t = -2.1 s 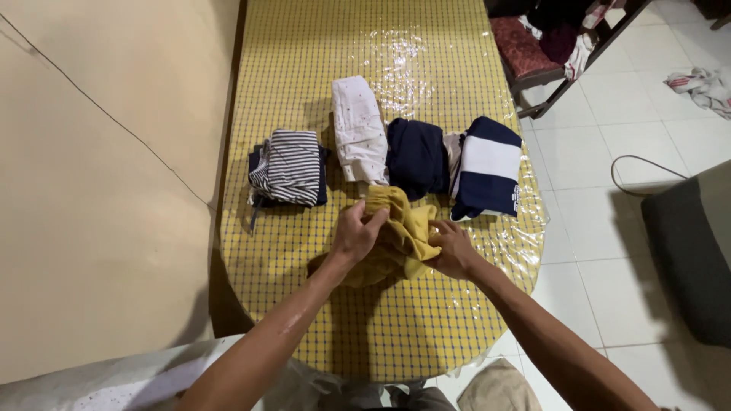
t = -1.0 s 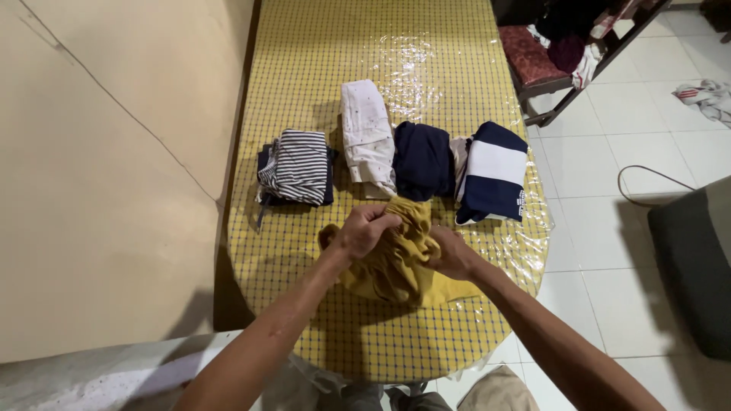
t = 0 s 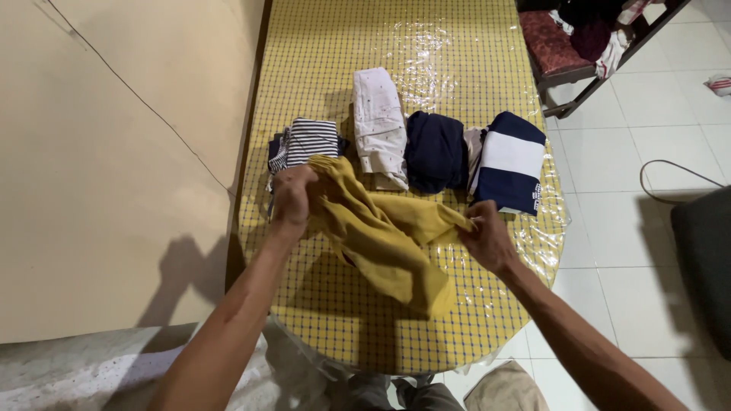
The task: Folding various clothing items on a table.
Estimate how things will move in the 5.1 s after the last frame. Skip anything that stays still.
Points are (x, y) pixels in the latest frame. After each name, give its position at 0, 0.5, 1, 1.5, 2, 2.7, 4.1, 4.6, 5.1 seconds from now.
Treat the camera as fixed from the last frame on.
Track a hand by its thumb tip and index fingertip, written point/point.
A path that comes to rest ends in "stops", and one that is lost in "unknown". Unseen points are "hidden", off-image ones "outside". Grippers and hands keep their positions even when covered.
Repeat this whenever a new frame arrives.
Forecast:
mustard yellow shorts: (383, 237) (381, 229) (399, 219) (406, 216) (404, 237) (398, 229) (393, 235) (395, 231) (405, 230)
left hand: (312, 175)/(311, 193) (336, 166)/(342, 178) (298, 164)/(309, 172) (300, 167)/(314, 177) (328, 196)/(330, 193) (313, 181)/(323, 178) (319, 184)/(325, 178) (327, 202)/(325, 196) (326, 198)/(332, 187)
right hand: (460, 234)/(468, 216) (412, 275)/(414, 253) (488, 199)/(481, 205) (500, 201)/(505, 207) (488, 237)/(482, 208) (487, 233)/(496, 228) (464, 250)/(451, 216) (477, 228)/(483, 230) (491, 220)/(488, 222)

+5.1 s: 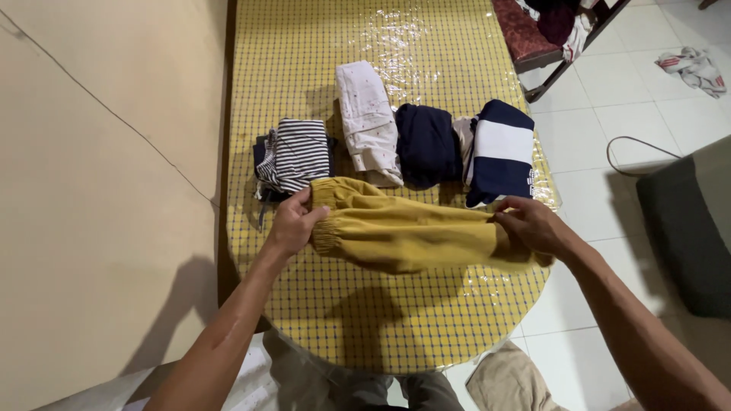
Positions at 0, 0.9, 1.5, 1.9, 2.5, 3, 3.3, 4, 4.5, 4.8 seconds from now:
mustard yellow shorts: (411, 232) (409, 283) (414, 278) (411, 278) (412, 276) (412, 274) (411, 276) (411, 279) stops
left hand: (327, 204)/(332, 191) (401, 247)/(394, 226) (405, 238)/(400, 214) (379, 242)/(369, 219) (385, 234)/(378, 213) (415, 255)/(412, 232) (372, 254)/(357, 231) (381, 280)/(367, 256) (401, 311)/(389, 283) (397, 313)/(385, 287)
right hand: (496, 216)/(493, 217) (409, 252)/(418, 227) (422, 238)/(421, 223) (440, 240)/(454, 214) (429, 236)/(440, 210) (409, 256)/(415, 232) (441, 250)/(450, 222) (450, 275)/(459, 247) (433, 307)/(438, 277) (439, 317)/(444, 291)

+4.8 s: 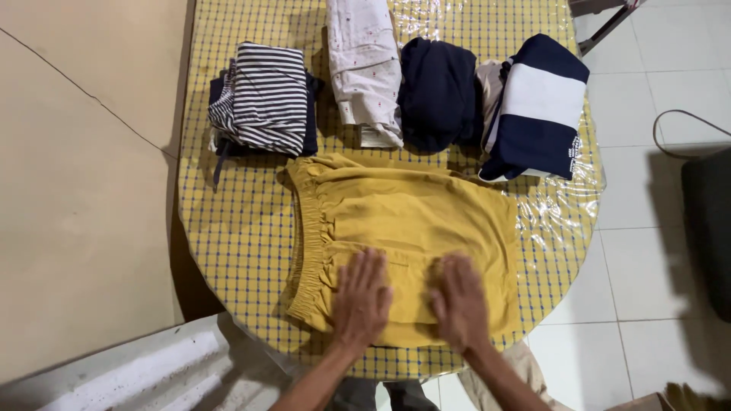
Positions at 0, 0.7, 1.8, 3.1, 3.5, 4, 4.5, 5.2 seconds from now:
mustard yellow shorts: (404, 251) (409, 251) (408, 247) (413, 243) (412, 131) (405, 210) (407, 237) (408, 241)
left hand: (384, 282)/(373, 251) (374, 287)/(363, 253) (336, 176)/(324, 169) (315, 186)/(313, 166) (283, 98)/(276, 83) (293, 255)/(310, 250) (381, 279)/(371, 247) (357, 271)/(349, 237)
right hand: (433, 291)/(443, 261) (427, 306)/(439, 270) (476, 175)/(472, 167) (466, 185)/(464, 174) (546, 113)/(542, 94) (493, 267)/(485, 261) (429, 276)/(430, 257) (451, 284)/(463, 250)

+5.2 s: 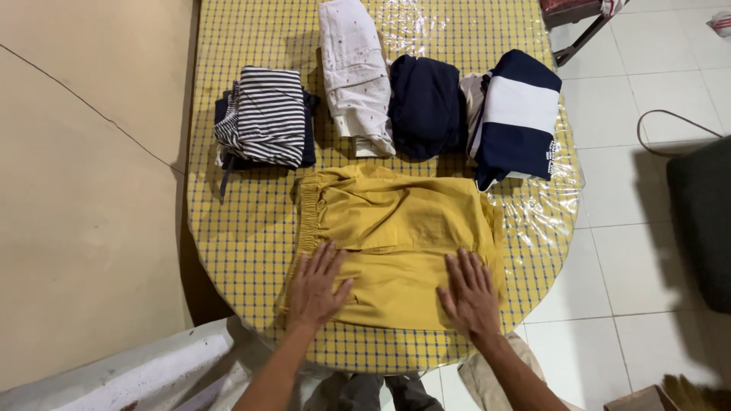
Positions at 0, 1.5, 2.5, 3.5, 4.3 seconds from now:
mustard yellow shorts: (397, 249) (399, 254) (395, 251) (395, 239) (395, 230)
left hand: (350, 279)/(342, 247) (362, 297)/(358, 269) (389, 227)/(383, 203) (354, 184)/(335, 152) (323, 184)/(322, 156)
right hand: (441, 287)/(450, 255) (450, 293)/(463, 260) (393, 238)/(399, 207) (428, 189)/(437, 169) (437, 174)/(444, 168)

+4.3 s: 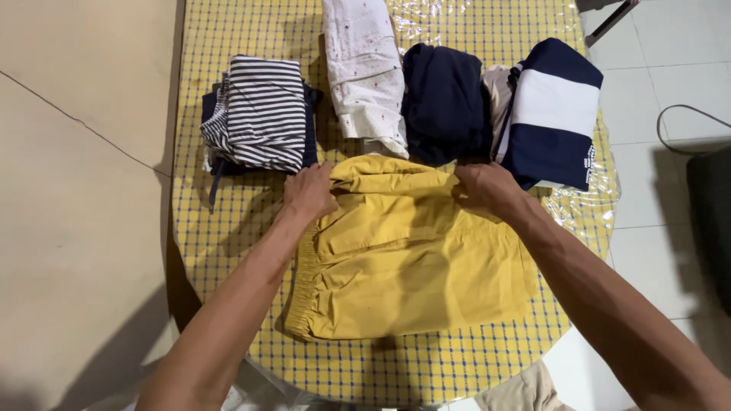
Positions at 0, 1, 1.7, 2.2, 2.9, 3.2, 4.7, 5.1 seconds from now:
mustard yellow shorts: (409, 251) (418, 288) (420, 315) (420, 312) (414, 254) (410, 237) (412, 242) (401, 243)
left hand: (329, 198)/(329, 168) (359, 290)/(343, 280) (414, 307)/(409, 286) (391, 302)/(377, 267) (383, 232)/(368, 204) (369, 206)/(374, 189) (366, 225)/(352, 197) (408, 240)/(393, 208)
right hand: (456, 189)/(464, 183) (507, 275)/(502, 265) (451, 305)/(450, 288) (450, 307)/(468, 270) (446, 239)/(467, 205) (441, 206)/(453, 195) (486, 245)/(495, 212) (418, 240)/(423, 207)

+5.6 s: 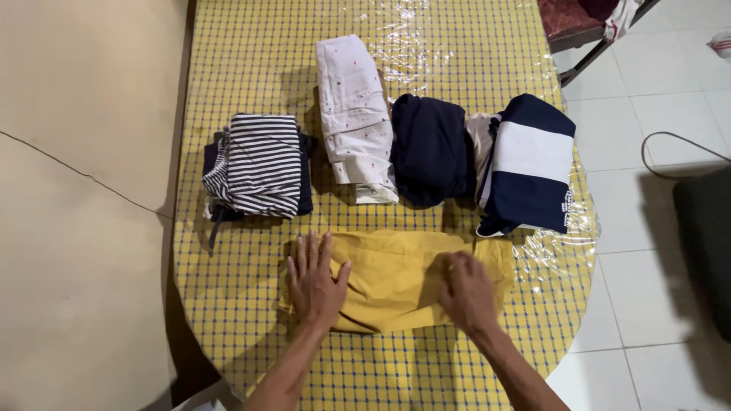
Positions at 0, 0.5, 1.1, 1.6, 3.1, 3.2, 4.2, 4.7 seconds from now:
left hand: (347, 263)/(327, 233) (383, 267)/(380, 240) (328, 264)/(294, 234) (322, 264)/(288, 258) (365, 272)/(354, 242) (361, 270)/(349, 241) (353, 266)/(337, 256) (350, 275)/(339, 289)
right hand: (445, 277)/(451, 256) (428, 301)/(427, 280) (443, 271)/(466, 240) (353, 286)/(364, 249) (387, 276)/(404, 247) (388, 275)/(409, 241) (376, 273)/(389, 238) (385, 279)/(399, 243)

